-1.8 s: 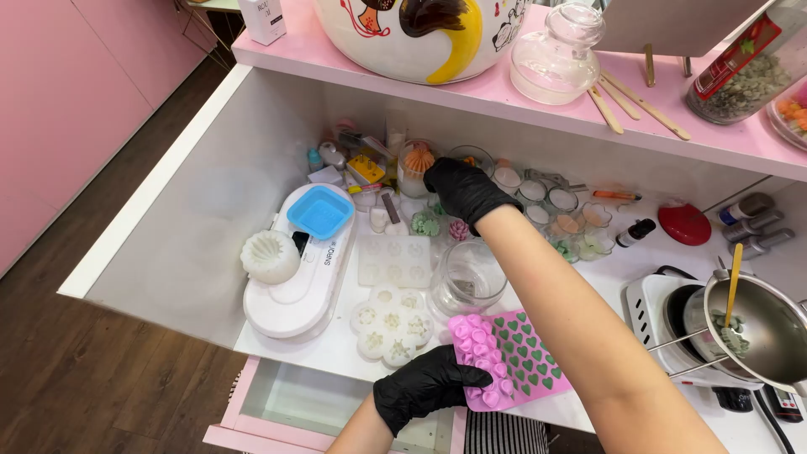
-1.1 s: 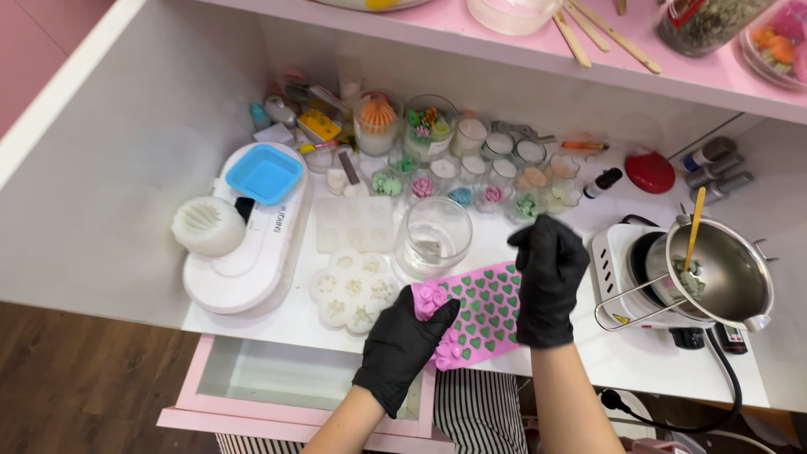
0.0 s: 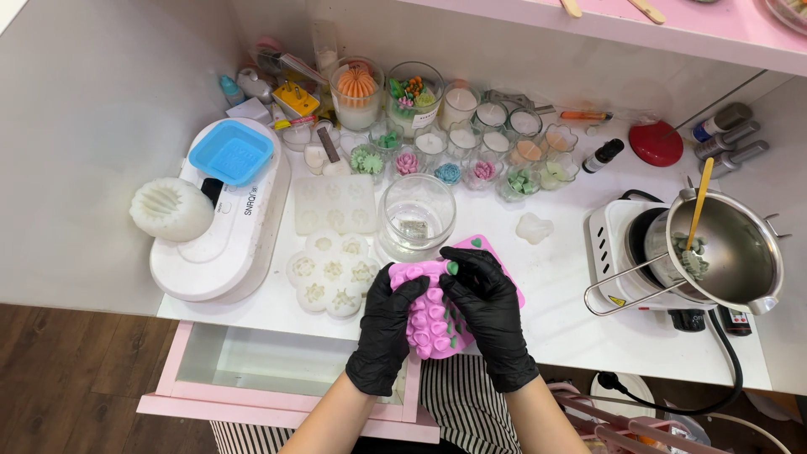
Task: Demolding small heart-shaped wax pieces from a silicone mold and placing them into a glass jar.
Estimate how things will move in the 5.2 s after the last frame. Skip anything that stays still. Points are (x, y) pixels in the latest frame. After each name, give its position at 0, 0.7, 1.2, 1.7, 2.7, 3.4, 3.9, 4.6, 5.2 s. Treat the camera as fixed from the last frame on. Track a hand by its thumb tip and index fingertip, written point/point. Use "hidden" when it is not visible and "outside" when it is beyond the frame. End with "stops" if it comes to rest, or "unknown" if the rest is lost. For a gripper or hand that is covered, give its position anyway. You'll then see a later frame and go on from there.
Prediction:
pink silicone heart mold: (450, 303) (449, 301) (449, 291) (447, 299) (440, 289) (447, 291) (441, 287) (443, 280) (450, 291)
green wax heart: hidden hidden hidden hidden hidden (473, 271) (469, 275) (464, 281) (466, 134)
left hand: (421, 284)/(419, 272) (426, 293)/(426, 264) (429, 285)/(413, 273) (419, 288)/(421, 271) (427, 297)/(420, 278) (436, 289)/(438, 273) (425, 301)/(423, 287) (428, 276)/(433, 265) (430, 290)/(440, 275)
right hand: (445, 286)/(450, 256) (452, 277)/(453, 254) (470, 277)/(465, 262) (441, 291)/(446, 261) (479, 269)/(471, 252) (461, 279)/(458, 263) (473, 274)/(468, 261) (447, 288)/(446, 262) (442, 142)/(440, 127)

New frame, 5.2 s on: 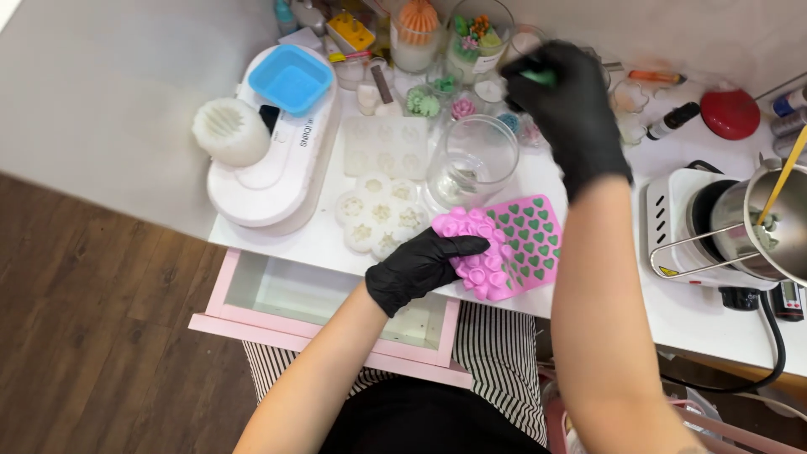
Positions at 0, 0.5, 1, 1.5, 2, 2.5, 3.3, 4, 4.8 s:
pink silicone heart mold: (499, 247) (496, 247) (497, 242) (510, 249) (499, 239) (504, 232) (488, 235) (489, 236) (499, 249)
green wax heart: hidden hidden hidden hidden hidden hidden (505, 276) (507, 273) (563, 111)
left hand: (480, 245)/(489, 231) (475, 242)/(485, 232) (479, 243)/(490, 230) (495, 273)/(483, 256) (488, 266)/(488, 255) (486, 260)/(475, 232) (488, 254)/(488, 248) (488, 267)/(487, 245) (488, 279)/(494, 260)
right hand: (511, 85)/(510, 67) (453, 49)/(456, 25) (481, 18)/(476, 15) (548, 224)/(541, 211) (526, 241)/(521, 224) (514, 255)/(506, 239) (539, 238)/(529, 230) (502, 284)/(509, 246) (543, 116)/(541, 98)

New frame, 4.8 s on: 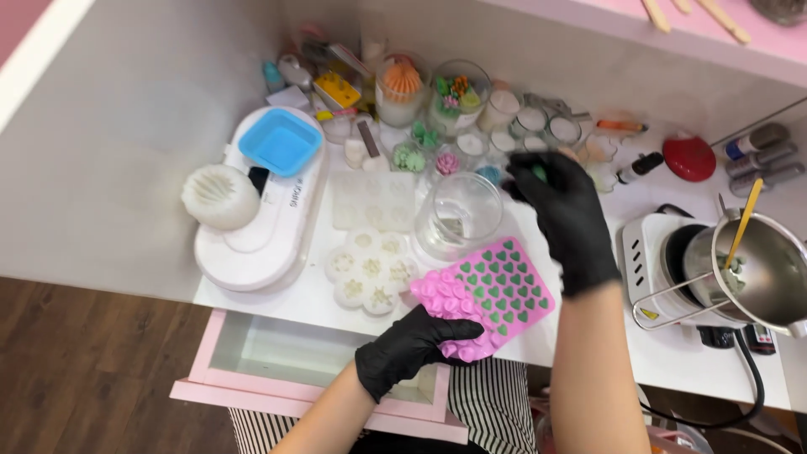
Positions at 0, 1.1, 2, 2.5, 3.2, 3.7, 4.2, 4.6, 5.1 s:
pink silicone heart mold: (484, 298) (480, 292) (464, 301) (471, 307) (481, 299) (461, 305) (471, 307) (468, 304) (482, 300)
green wax heart: hidden hidden (481, 275) (505, 270) (455, 227) stops
green wax heart: hidden hidden hidden hidden hidden hidden (490, 282) (480, 272) (507, 198)
left hand: (475, 328)/(480, 309) (464, 296)/(444, 273) (446, 283)/(446, 276) (454, 279)/(470, 270) (472, 309)/(455, 294) (451, 302)/(455, 288) (453, 297)/(465, 284) (445, 285)/(456, 271) (471, 290)/(468, 282)
right hand: (522, 176)/(519, 160) (521, 240)/(514, 230) (494, 275)/(489, 252) (498, 275)/(499, 250) (514, 226)/(535, 190) (499, 275)/(495, 257) (482, 295)/(483, 266) (483, 277)/(488, 250) (502, 215)/(513, 177)

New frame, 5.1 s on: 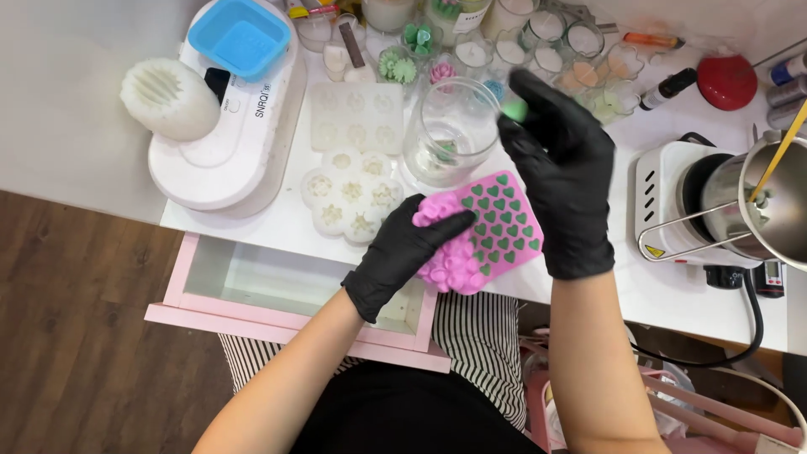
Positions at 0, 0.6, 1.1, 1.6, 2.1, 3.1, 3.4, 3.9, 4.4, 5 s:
pink silicone heart mold: (479, 233) (468, 233) (462, 230) (463, 232) (470, 230) (468, 230) (463, 229) (473, 228) (474, 229) (456, 233)
green wax heart: (513, 110) (426, 159) stops
green wax heart: hidden hidden (483, 226) (486, 223) (464, 116) (456, 138) stops
left hand: (466, 222)/(466, 214) (453, 233)/(445, 216) (458, 227)/(458, 202) (458, 231)/(460, 204) (447, 236)/(453, 210) (454, 243)/(455, 211) (452, 240)/(455, 210) (452, 241)/(455, 212) (452, 240)/(452, 208) (441, 229)/(437, 214)
right hand: (505, 132)/(523, 81) (494, 215)/(495, 193) (476, 247)/(494, 205) (478, 238)/(493, 215) (513, 131)/(527, 98) (493, 207)/(489, 205) (483, 218)/(482, 216) (485, 98)/(504, 96) (482, 119)/(495, 113) (491, 196)/(487, 174)

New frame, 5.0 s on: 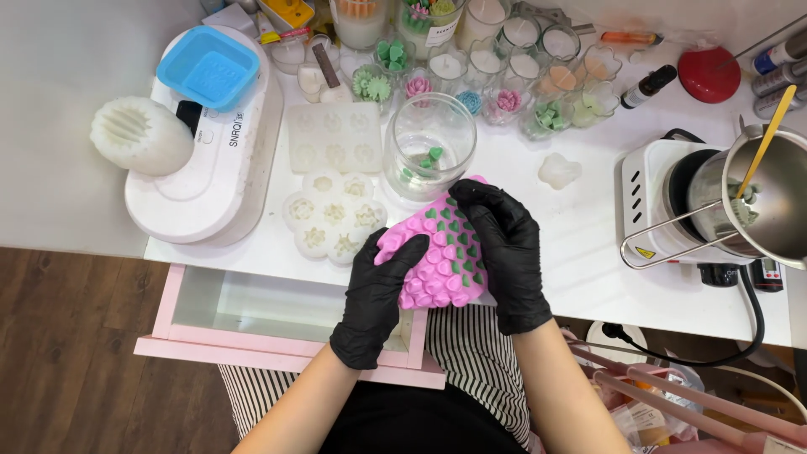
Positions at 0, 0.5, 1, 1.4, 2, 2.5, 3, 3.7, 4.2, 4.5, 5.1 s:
pink silicone heart mold: (439, 252) (438, 253) (446, 253) (440, 258) (423, 261) (422, 200) (484, 245) (497, 220) (507, 224) (496, 246) (494, 243)
green wax heart: hidden (450, 213) (484, 209) hidden hidden hidden hidden hidden hidden hidden hidden
green wax heart: hidden hidden hidden hidden hidden (464, 203) (492, 220) (440, 121) hidden hidden hidden
green wax heart: hidden hidden hidden hidden hidden hidden hidden (509, 211) (510, 214) (486, 197) hidden
left hand: (422, 249)/(419, 233) (412, 249)/(415, 230) (421, 245)/(433, 228) (401, 244)/(418, 235) (389, 225)/(419, 209) (428, 149)/(426, 87) (510, 266)/(500, 197) (464, 128)/(442, 88) (526, 238)/(520, 196) (504, 216)/(498, 192) (479, 242)/(481, 210)
right hand: (472, 212)/(467, 190) (473, 212)/(466, 199) (469, 222)/(469, 196) (492, 197)/(481, 186) (481, 239)/(465, 178) (489, 224)/(478, 189) (505, 247)/(503, 215) (544, 228)/(544, 199) (544, 233)/(543, 208) (536, 221)/(522, 196) (504, 235)/(502, 207)

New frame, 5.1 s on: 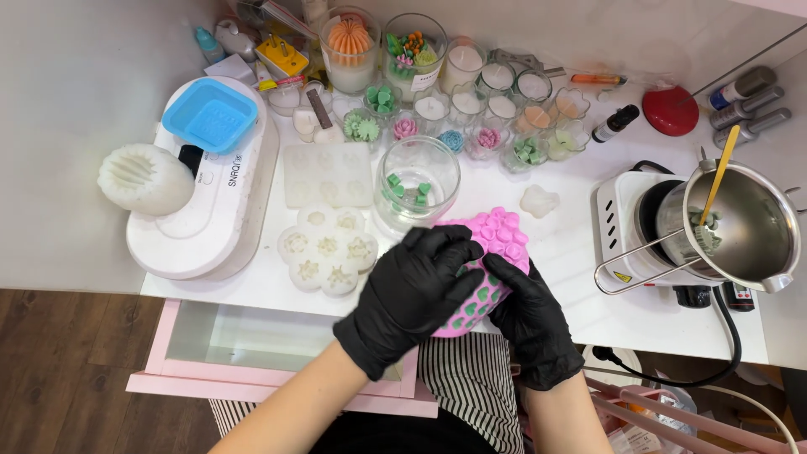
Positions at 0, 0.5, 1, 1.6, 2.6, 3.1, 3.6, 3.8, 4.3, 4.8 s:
pink silicone heart mold: (485, 270) (493, 262) (484, 250) (526, 251) (527, 234) (508, 241) (517, 229) (516, 231) (508, 233) (518, 243)
green wax heart: hidden hidden hidden hidden hidden hidden hidden hidden (494, 186) (501, 210)
left hand: (470, 271)/(471, 240) (473, 271)/(466, 246) (441, 200)/(436, 170) (501, 252)/(497, 220) (503, 224)/(507, 196) (486, 195)/(488, 175) (497, 222)/(493, 188) (496, 220)/(487, 193) (458, 174)/(457, 135) (504, 230)/(503, 192)
right hand: (495, 261)/(493, 234) (491, 270)/(492, 235) (499, 250)/(503, 219) (514, 262)/(534, 221) (527, 236)/(536, 202) (539, 232)/(527, 199) (521, 218)/(523, 191) (527, 224)/(527, 199) (547, 218)/(524, 197) (546, 226)/(523, 202)

